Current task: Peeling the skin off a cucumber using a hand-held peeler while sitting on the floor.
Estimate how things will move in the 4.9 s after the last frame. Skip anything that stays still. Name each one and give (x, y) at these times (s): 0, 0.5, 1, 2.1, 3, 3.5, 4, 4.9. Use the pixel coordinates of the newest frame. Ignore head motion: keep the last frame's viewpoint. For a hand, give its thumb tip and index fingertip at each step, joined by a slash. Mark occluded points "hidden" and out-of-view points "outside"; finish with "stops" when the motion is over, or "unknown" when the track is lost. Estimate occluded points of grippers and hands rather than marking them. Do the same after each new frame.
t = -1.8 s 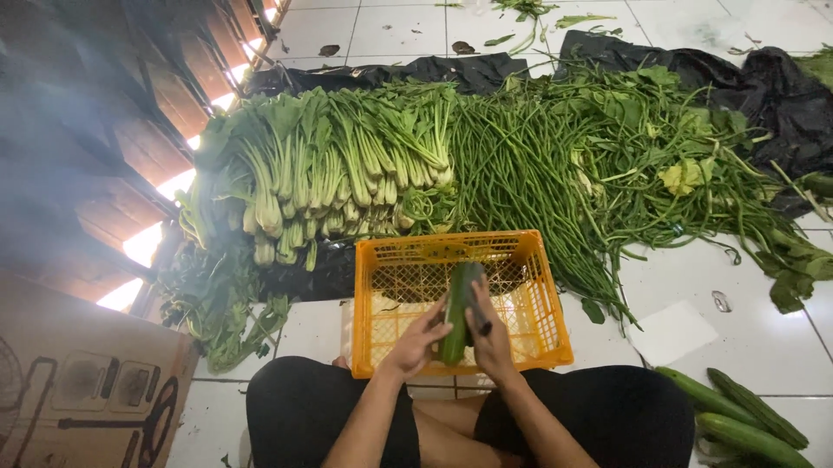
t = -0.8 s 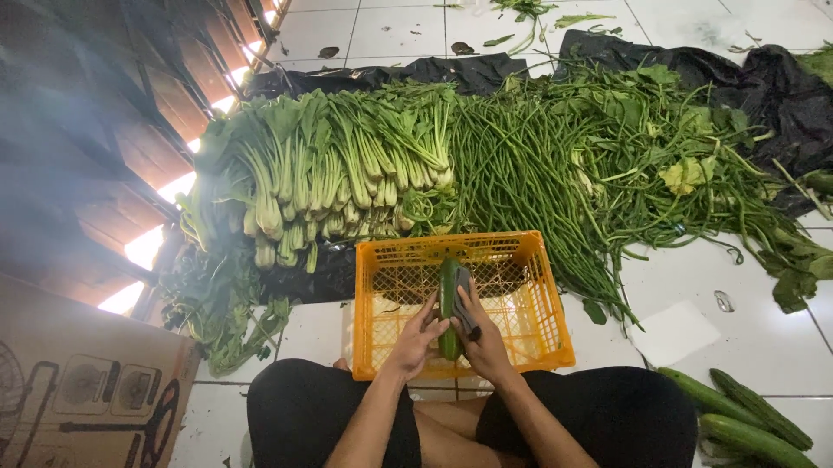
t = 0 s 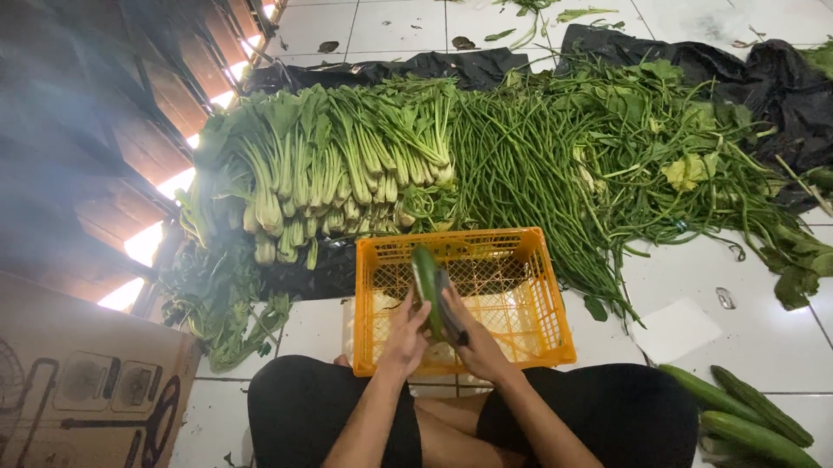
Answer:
green cucumber: (429, 292) (445, 298) (456, 304) (445, 310) (456, 313) (450, 299) (451, 308) (444, 306)
dark gray peeling pad: (450, 308) (463, 298) (474, 297) (463, 318) (475, 298) (468, 300) (470, 302) (457, 305)
left hand: (443, 296)/(422, 280) (447, 310)/(433, 285) (456, 315)/(442, 286) (444, 322)/(430, 295) (457, 327)/(444, 293) (455, 316)/(440, 284) (456, 327)/(444, 293) (449, 320)/(436, 290)
right hand: (442, 329)/(442, 289) (454, 318)/(456, 279) (467, 312)/(471, 277) (466, 349)/(452, 300) (465, 313)/(472, 277) (465, 325)/(470, 276) (464, 317)/(470, 275) (469, 335)/(454, 287)

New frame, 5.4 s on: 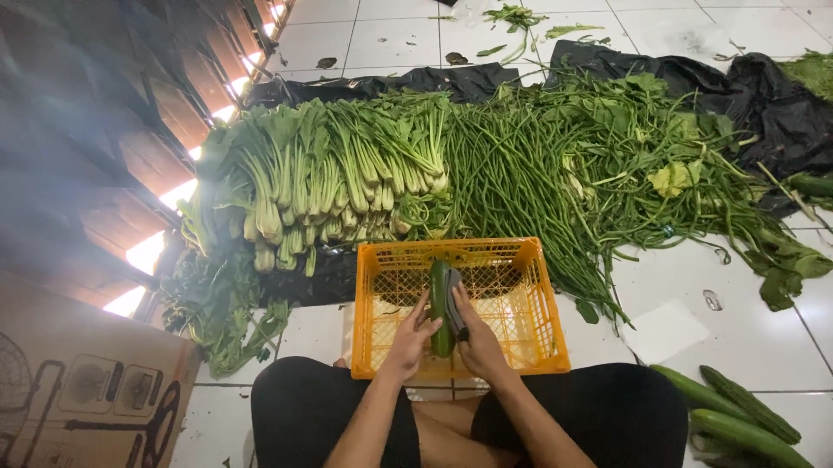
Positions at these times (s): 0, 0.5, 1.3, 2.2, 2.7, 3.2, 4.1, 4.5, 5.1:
right hand: (464, 332)/(453, 286) (466, 338)/(453, 284) (462, 346)/(442, 298) (458, 340)/(441, 293) (444, 318)/(452, 283) (440, 323)/(439, 288) stops

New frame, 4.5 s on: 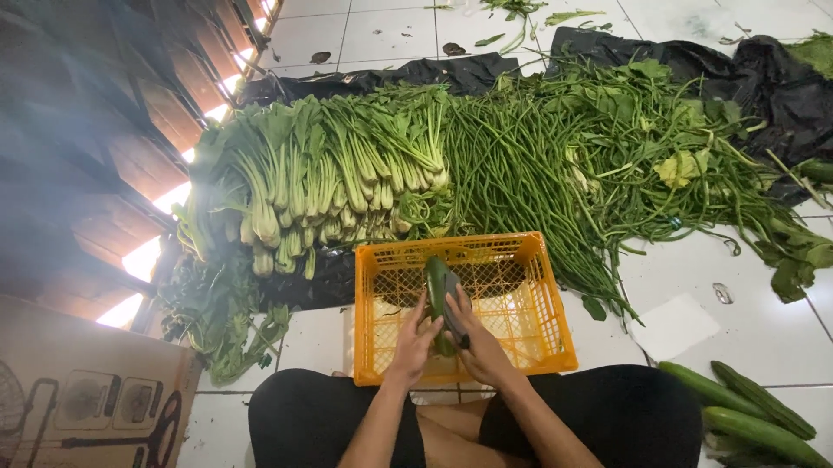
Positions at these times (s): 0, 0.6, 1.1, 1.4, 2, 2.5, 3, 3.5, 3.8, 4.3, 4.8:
dark gray peeling pad: (456, 309) (453, 312) (452, 310) (452, 311) (452, 309) (452, 309) (452, 308) (452, 309) (441, 316) (453, 304) (479, 299)
left hand: (448, 316)/(429, 289) (438, 319)/(420, 287) (437, 319)/(420, 288) (438, 318)/(419, 288) (437, 318)/(420, 287) (437, 310)/(415, 285) (436, 311)/(414, 286) (440, 308)/(418, 284) (428, 308)/(410, 285) (421, 307)/(430, 293) (438, 315)/(444, 303)
right hand: (445, 333)/(444, 291) (442, 334)/(442, 297) (443, 334)/(443, 296) (442, 333)/(443, 295) (443, 333)/(444, 295) (446, 328)/(443, 288) (446, 325)/(444, 285) (444, 328)/(443, 287) (438, 342)/(430, 306) (446, 331)/(439, 298) (474, 303)/(473, 280)

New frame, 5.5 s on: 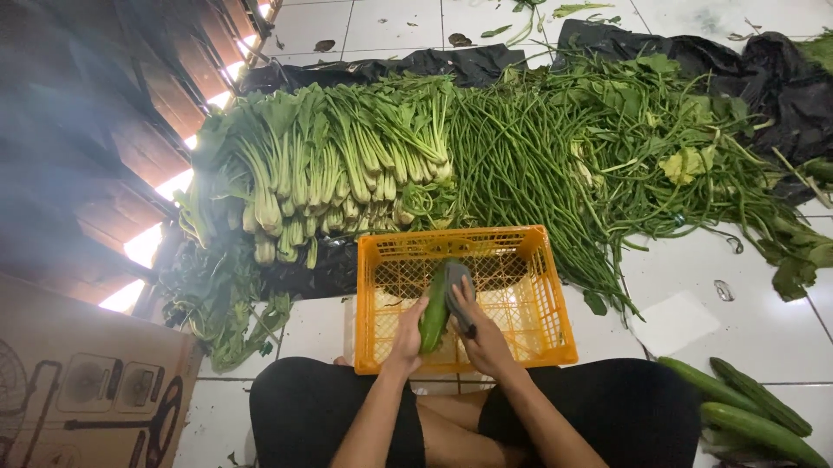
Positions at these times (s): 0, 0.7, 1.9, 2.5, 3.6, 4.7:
left hand: (425, 295)/(438, 293) (433, 299)/(430, 283) (435, 301)/(421, 281) stops

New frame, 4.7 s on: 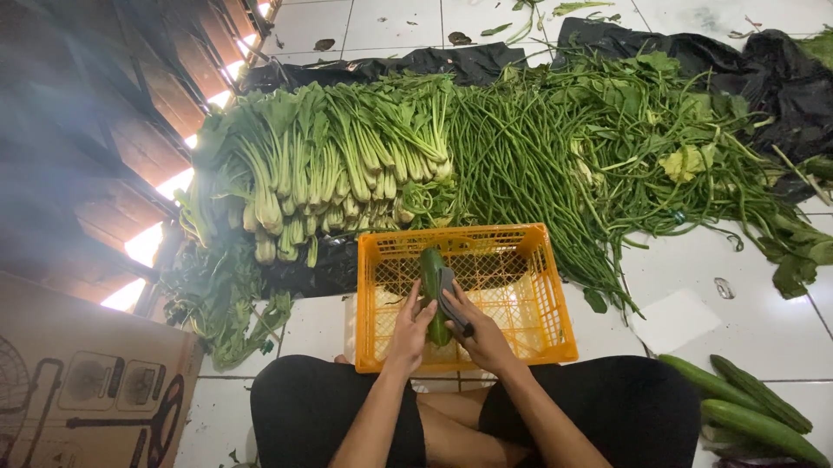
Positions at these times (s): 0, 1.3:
right hand: (447, 323)/(442, 290) (452, 316)/(456, 280)

